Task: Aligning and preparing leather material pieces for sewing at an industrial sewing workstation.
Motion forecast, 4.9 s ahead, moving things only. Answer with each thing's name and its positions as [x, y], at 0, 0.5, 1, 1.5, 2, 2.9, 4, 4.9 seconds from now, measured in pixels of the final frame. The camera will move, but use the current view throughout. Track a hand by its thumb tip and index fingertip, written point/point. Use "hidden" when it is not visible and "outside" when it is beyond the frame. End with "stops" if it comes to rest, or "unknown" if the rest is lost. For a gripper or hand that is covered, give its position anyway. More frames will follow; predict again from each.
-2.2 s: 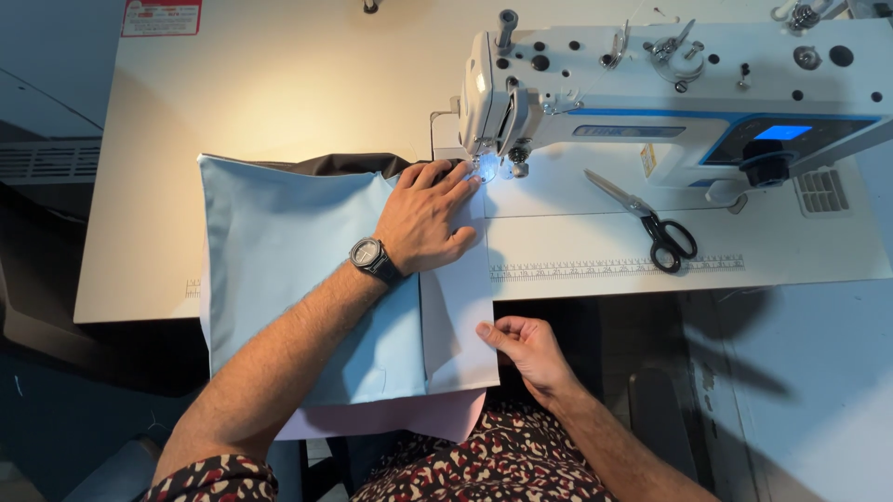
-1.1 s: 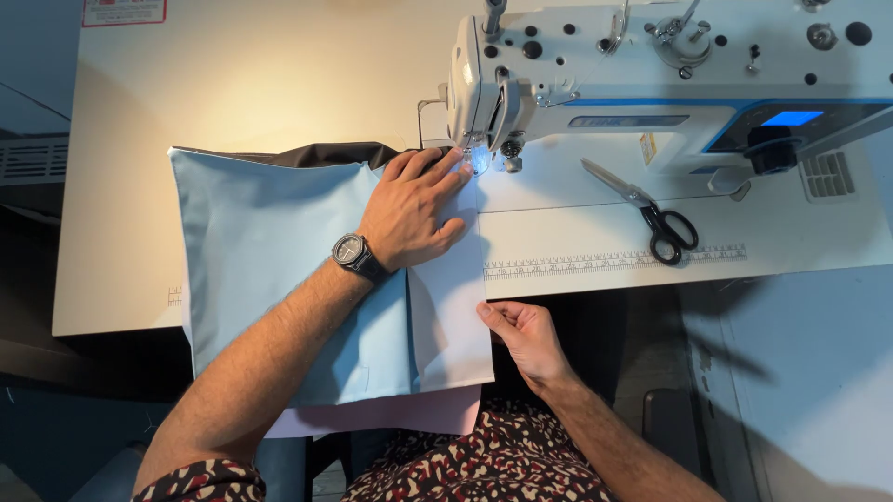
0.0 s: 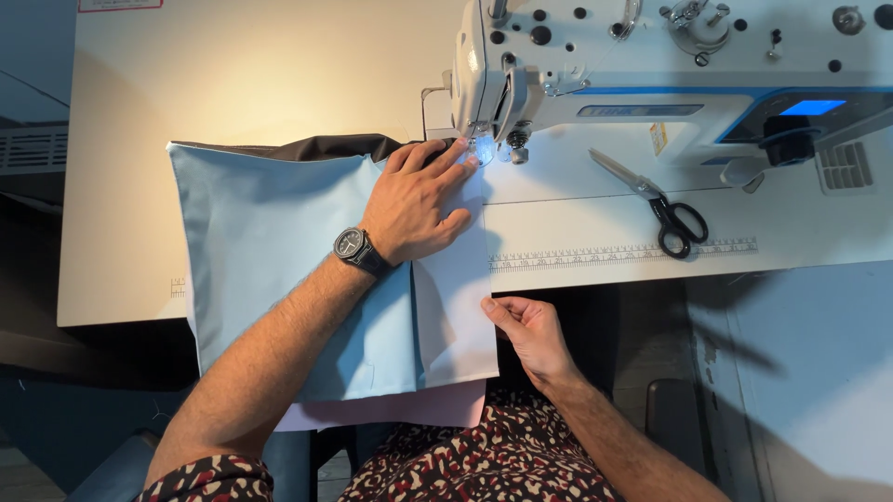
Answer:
left hand: [459, 215]/[470, 163] [458, 218]/[467, 163] [453, 215]/[467, 166] [456, 217]/[466, 170] [461, 216]/[470, 171] [471, 221]/[461, 139] [469, 235]/[466, 148] [476, 207]/[461, 135]
right hand: [489, 306]/[482, 311] [700, 194]/[715, 184] [685, 207]/[710, 185] [702, 199]/[708, 197] [709, 193]/[706, 197] [475, 320]/[472, 326] [483, 320]/[487, 315] [487, 314]/[486, 314]

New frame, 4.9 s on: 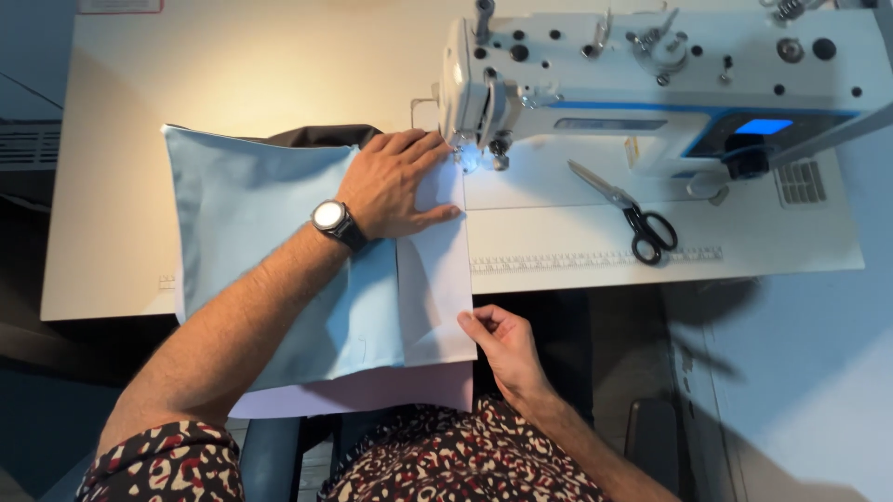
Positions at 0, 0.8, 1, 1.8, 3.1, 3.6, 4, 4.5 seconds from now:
light blue, white and pink leather panel assembly: [321, 265] [320, 254] [320, 253] [318, 248] [315, 244] [309, 238] stops
left hand: [454, 212]/[442, 144] [458, 207]/[444, 141] [456, 206]/[440, 142] [440, 141]/[435, 112] [437, 136]/[430, 108] [429, 131]/[431, 99] [433, 129]/[436, 113] [431, 128]/[434, 110]
right hand: [463, 318]/[462, 319] [466, 318]/[471, 290] [466, 318]/[470, 287] [468, 336]/[465, 296] [461, 348]/[453, 331] [471, 342]/[454, 325] [475, 341]/[453, 321] [481, 335]/[457, 316]

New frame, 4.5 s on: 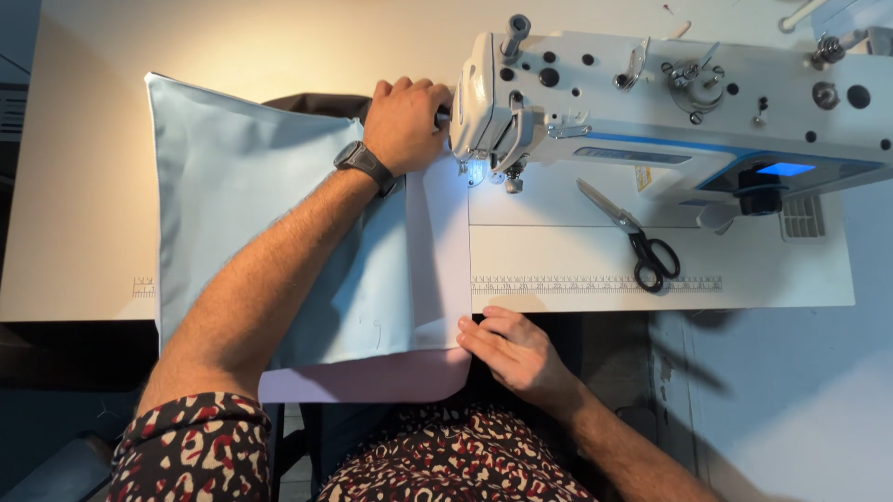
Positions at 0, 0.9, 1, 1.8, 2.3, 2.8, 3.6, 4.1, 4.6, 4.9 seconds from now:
light blue, white and pink leather panel assembly: [310, 240] [317, 196] [319, 192] [321, 136] [323, 133] [337, 140] [333, 149] [325, 162] [325, 157] [320, 169]
left hand: [443, 128]/[446, 107] [444, 91]/[450, 81] [447, 89]/[451, 80] [463, 53]/[450, 36] [408, 270]/[431, 229] [435, 297]/[436, 235] [480, 330]/[455, 237] [484, 349]/[461, 237] [482, 349]/[464, 235] [486, 355]/[465, 243]
right hand: [486, 351]/[463, 331] [484, 330]/[466, 290] [485, 337]/[466, 284] [469, 332]/[469, 237] [468, 330]/[464, 263] [478, 326]/[472, 264] [490, 331]/[484, 269] [496, 160]/[499, 129] [518, 79]/[483, 51] [482, 68]/[483, 18]

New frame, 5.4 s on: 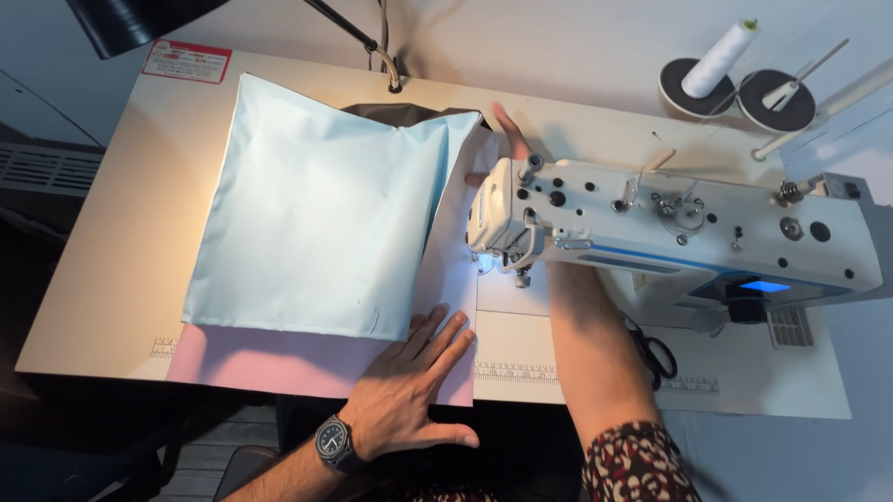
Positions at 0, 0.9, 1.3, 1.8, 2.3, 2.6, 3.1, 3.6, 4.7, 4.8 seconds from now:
light blue, white and pink leather panel assembly: [338, 240] [344, 230] [344, 228] [351, 222] [359, 202] [360, 198] [357, 185] [367, 180] [383, 180] [388, 179]
left hand: [471, 447]/[462, 331] [475, 432]/[464, 321] [474, 422]/[468, 315] [475, 420]/[471, 309] [473, 398]/[472, 297] [476, 384]/[475, 288] [464, 382]/[471, 284] [467, 369]/[472, 280] [450, 296]/[476, 268] [453, 295]/[478, 268]
right hand: [552, 161]/[497, 130] [527, 173]/[494, 157] [549, 182]/[518, 163] [547, 184]/[519, 163] [540, 189]/[518, 172] [541, 250]/[525, 234] [531, 259]/[520, 246] [502, 190]/[498, 183] [560, 280]/[559, 270] [622, 317]/[622, 305]

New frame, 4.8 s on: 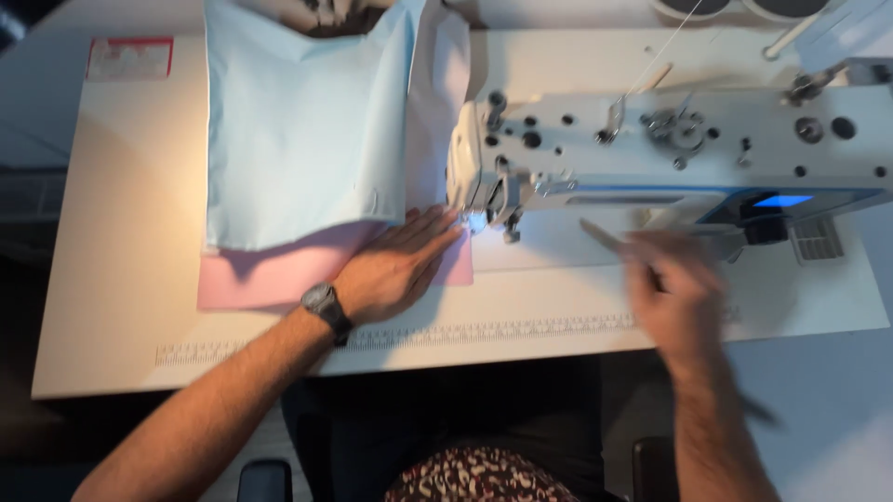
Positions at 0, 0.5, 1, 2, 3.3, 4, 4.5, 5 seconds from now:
light blue, white and pink leather panel assembly: [332, 146] [335, 158] [340, 166] [343, 163] [345, 164] [340, 163] [337, 162] [344, 159]
right hand: [621, 253]/[620, 240] [692, 288]/[711, 269] [689, 285]/[689, 275] [691, 289]/[714, 265] [693, 290]/[723, 266] [694, 288]/[689, 277] [768, 282]/[795, 257] unknown

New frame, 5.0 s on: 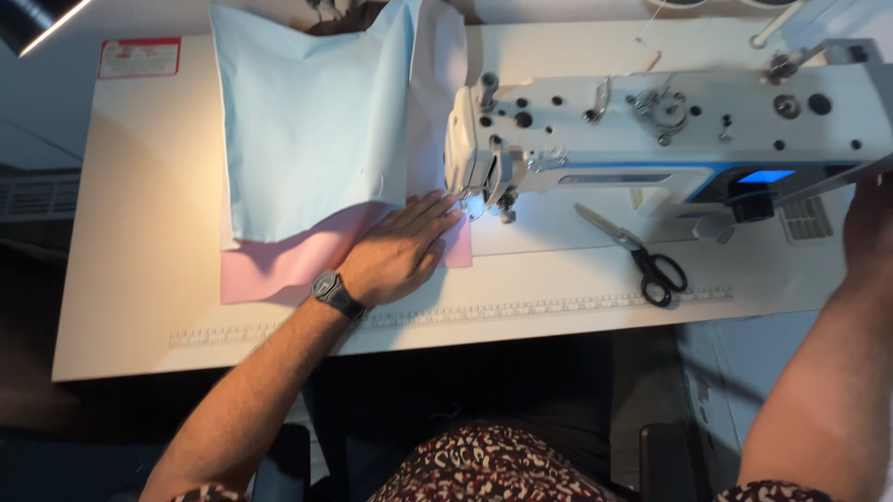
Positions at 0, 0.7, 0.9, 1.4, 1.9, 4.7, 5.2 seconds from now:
light blue, white and pink leather panel assembly: [338, 146] [257, 206] [228, 235] [211, 261] [227, 254] outside outside
black-handled scissors: [639, 252] [621, 261] [615, 275] [434, 351] [418, 339] hidden hidden
left hand: [433, 250]/[454, 214] [387, 305]/[400, 264] [374, 329]/[380, 285] [367, 332]/[365, 310] [372, 338]/[379, 306] outside outside

